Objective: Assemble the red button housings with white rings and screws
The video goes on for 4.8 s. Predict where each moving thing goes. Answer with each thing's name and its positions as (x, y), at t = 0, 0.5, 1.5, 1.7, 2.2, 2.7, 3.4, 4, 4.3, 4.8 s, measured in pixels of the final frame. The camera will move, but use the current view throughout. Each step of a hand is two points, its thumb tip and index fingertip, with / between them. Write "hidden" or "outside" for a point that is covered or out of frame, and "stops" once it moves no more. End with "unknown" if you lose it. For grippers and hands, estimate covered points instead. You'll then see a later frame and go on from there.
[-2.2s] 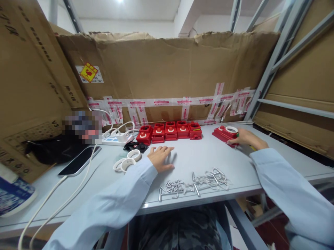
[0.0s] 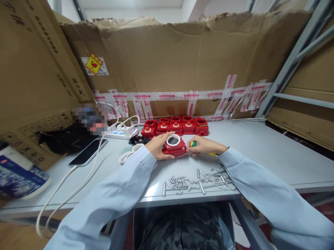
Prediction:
red housing with white ring: (174, 145) (164, 130) (171, 143) (173, 146) (178, 150) stops
green and yellow screwdriver: (194, 144) (188, 146) (231, 164) (231, 159) (203, 130) (200, 134) (194, 133) stops
thin metal rod: (178, 157) (170, 157) (213, 174) hidden hidden hidden hidden hidden hidden hidden
left hand: (175, 158)/(176, 133) (167, 142)/(162, 120) (170, 153)/(171, 131) (172, 157)/(173, 135) (180, 161)/(180, 139) stops
right hand: (187, 152)/(190, 154) (183, 151)/(181, 151) (233, 172)/(226, 173) (226, 167)/(219, 166) (203, 108)/(204, 116) (200, 112)/(203, 120) (186, 119)/(198, 123) (185, 126)/(197, 125) (192, 132)/(190, 128) (190, 127)/(188, 124)

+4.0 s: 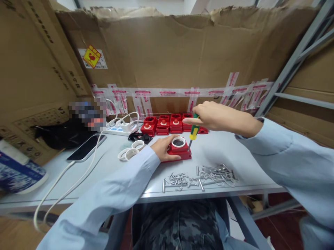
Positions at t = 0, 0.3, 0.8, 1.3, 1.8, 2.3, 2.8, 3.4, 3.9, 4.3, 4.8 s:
green and yellow screwdriver: (194, 132) (194, 131) (194, 131) (193, 132) (192, 132) (191, 130) (193, 130) (193, 130) (191, 129) (193, 128) (198, 122)
right hand: (186, 123)/(198, 123) (193, 129)/(191, 125) (191, 124)/(189, 121) (186, 124)/(189, 119) (190, 131)/(184, 120) (189, 129)/(188, 121) (188, 129)/(184, 117) (190, 128)/(189, 119) (188, 129)/(187, 116) (190, 129)/(190, 112) (195, 122)/(197, 108)

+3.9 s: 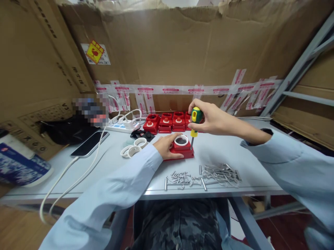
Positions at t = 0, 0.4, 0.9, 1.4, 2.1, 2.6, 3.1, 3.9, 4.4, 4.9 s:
green and yellow screwdriver: (195, 127) (197, 126) (203, 121) (197, 128) (199, 118) (196, 120) (190, 122) stops
left hand: (184, 158)/(185, 135) (183, 157)/(185, 135) (184, 157)/(185, 135) (187, 162)/(184, 157) (183, 157)/(182, 134) stops
right hand: (192, 127)/(191, 114) (194, 128)/(194, 110) (199, 120)/(202, 106) (194, 124)/(197, 110) (197, 114)/(200, 104) (191, 116)/(196, 108) (188, 117)/(187, 115) (190, 118)/(182, 114) (188, 118)/(187, 106) (188, 117)/(186, 112)

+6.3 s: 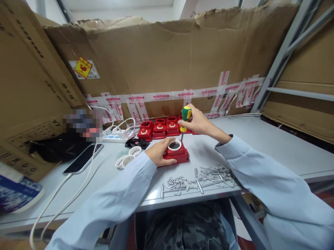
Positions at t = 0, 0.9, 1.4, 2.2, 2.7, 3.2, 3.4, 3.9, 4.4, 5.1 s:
green and yellow screwdriver: (184, 124) (185, 122) (190, 127) (188, 139) (189, 140) (189, 140) (189, 135) (185, 138) (186, 138) (188, 132)
left hand: (176, 161)/(177, 139) (176, 162)/(177, 139) (183, 141)/(181, 139) (180, 142)/(175, 140) (181, 144)/(176, 142) (180, 141)/(177, 141) (180, 148)/(176, 138) (174, 159)/(173, 145) stops
right hand: (180, 123)/(183, 113) (181, 122)/(184, 116) (186, 133)/(189, 132) (181, 147)/(186, 143) (184, 148)/(187, 142) (183, 147)/(187, 142) (181, 144)/(185, 141) (180, 145)/(181, 144) (181, 145)/(181, 144) (181, 139)/(181, 138)

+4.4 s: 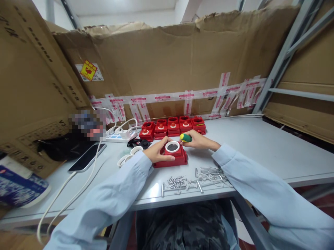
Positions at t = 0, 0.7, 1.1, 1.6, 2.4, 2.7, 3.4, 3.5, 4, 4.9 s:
red housing with white ring: (172, 154) (172, 154) (171, 154) (171, 150) (176, 148) (175, 149) (177, 150) (177, 149) (177, 150) (170, 155)
green and yellow screwdriver: (186, 138) (189, 132) (188, 156) (193, 134) (186, 139) (185, 138) (174, 137) (172, 138) (170, 140) (173, 139)
left hand: (175, 159)/(174, 146) (175, 159)/(173, 145) (175, 159)/(174, 145) (176, 151)/(172, 136) (181, 163)/(175, 135) (181, 163)/(177, 136) (181, 162)/(176, 138) (181, 162)/(177, 139) (181, 162)/(178, 140) (176, 142)/(176, 141)
right hand: (181, 145)/(181, 144) (181, 139)/(181, 138) (186, 167)/(189, 166) (181, 139)/(184, 137) (180, 130)/(187, 132) (179, 130)/(187, 133) (163, 124)/(174, 124) (163, 126)/(171, 127) (177, 134)/(172, 137) (167, 131)/(166, 129)

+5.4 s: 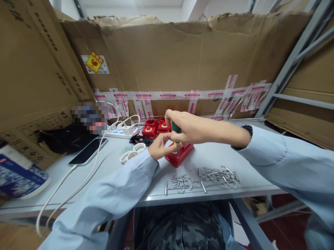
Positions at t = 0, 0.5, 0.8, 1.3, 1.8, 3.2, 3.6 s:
left hand: (185, 146)/(183, 144) (184, 145)/(179, 137) (184, 147)/(183, 140) (182, 147)/(178, 137) (181, 147)/(179, 141) (180, 158)/(179, 156) (180, 157)/(176, 156)
right hand: (169, 135)/(171, 128) (172, 131)/(178, 130) (175, 131)/(171, 125) (171, 134)/(169, 128) (174, 136)/(170, 131) (179, 136)/(177, 118) (179, 137)/(176, 117)

